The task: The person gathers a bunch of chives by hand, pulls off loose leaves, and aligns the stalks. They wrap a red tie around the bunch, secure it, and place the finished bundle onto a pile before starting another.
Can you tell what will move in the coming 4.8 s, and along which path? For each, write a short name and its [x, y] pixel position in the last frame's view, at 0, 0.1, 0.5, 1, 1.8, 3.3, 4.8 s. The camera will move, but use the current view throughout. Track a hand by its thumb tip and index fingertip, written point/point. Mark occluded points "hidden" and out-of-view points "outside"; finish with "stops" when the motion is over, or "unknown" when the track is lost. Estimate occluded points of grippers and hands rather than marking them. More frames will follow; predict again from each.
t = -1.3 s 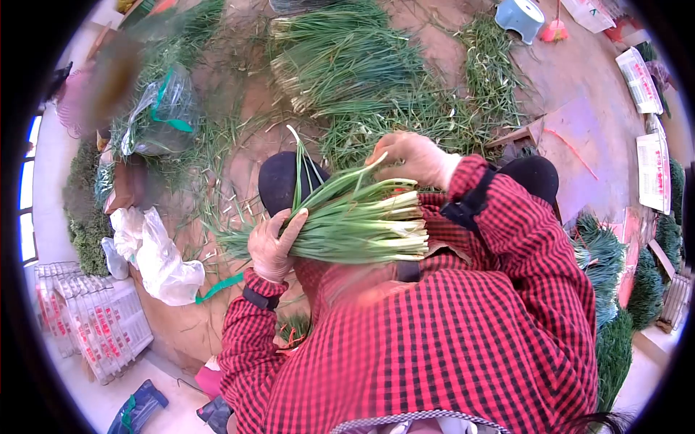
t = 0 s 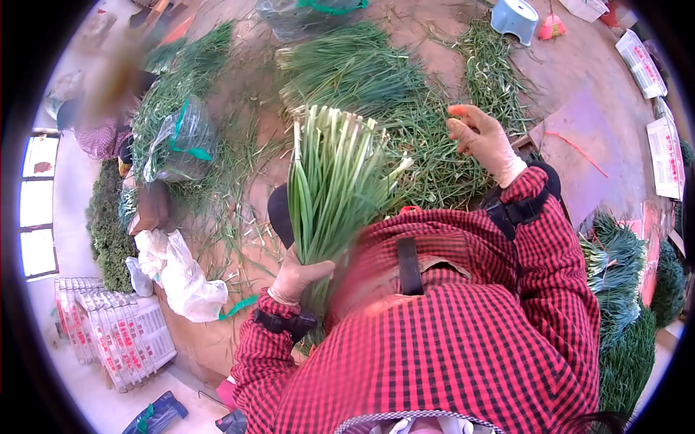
bunch of green chives: [329, 201] [345, 194] [369, 204] [372, 209] [380, 217] [340, 195] [348, 193]
left hand: [332, 266]/[332, 234] [340, 266]/[341, 234] [354, 278]/[358, 247] [367, 271]/[366, 234] [363, 284]/[368, 244] [353, 255]/[359, 224] [353, 264]/[359, 234]
right hand: [449, 125]/[449, 113] [424, 137]/[429, 106] [489, 110]/[481, 109] [404, 175]/[398, 161] [482, 103]/[480, 96] [390, 169]/[399, 161] [401, 173]/[400, 155]

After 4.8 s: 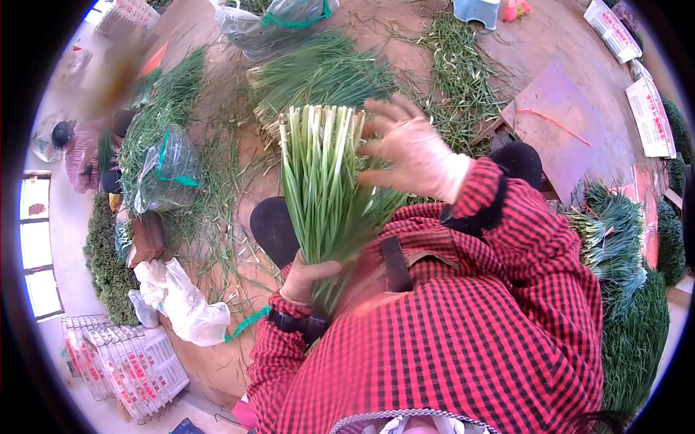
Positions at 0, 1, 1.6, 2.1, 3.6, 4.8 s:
bunch of green chives: [323, 199] [316, 208] [306, 203] [301, 200] [392, 110] [395, 128]
left hand: [336, 267]/[339, 237] [328, 273]/[336, 242] [321, 267]/[327, 238] [324, 261]/[327, 236] [366, 98]/[356, 90] [326, 80]/[316, 100]
right hand: [367, 172]/[365, 155] [387, 179]/[385, 182] [424, 119]/[430, 100] [391, 143]/[393, 156] [402, 168]/[386, 144] [409, 184]/[404, 169]

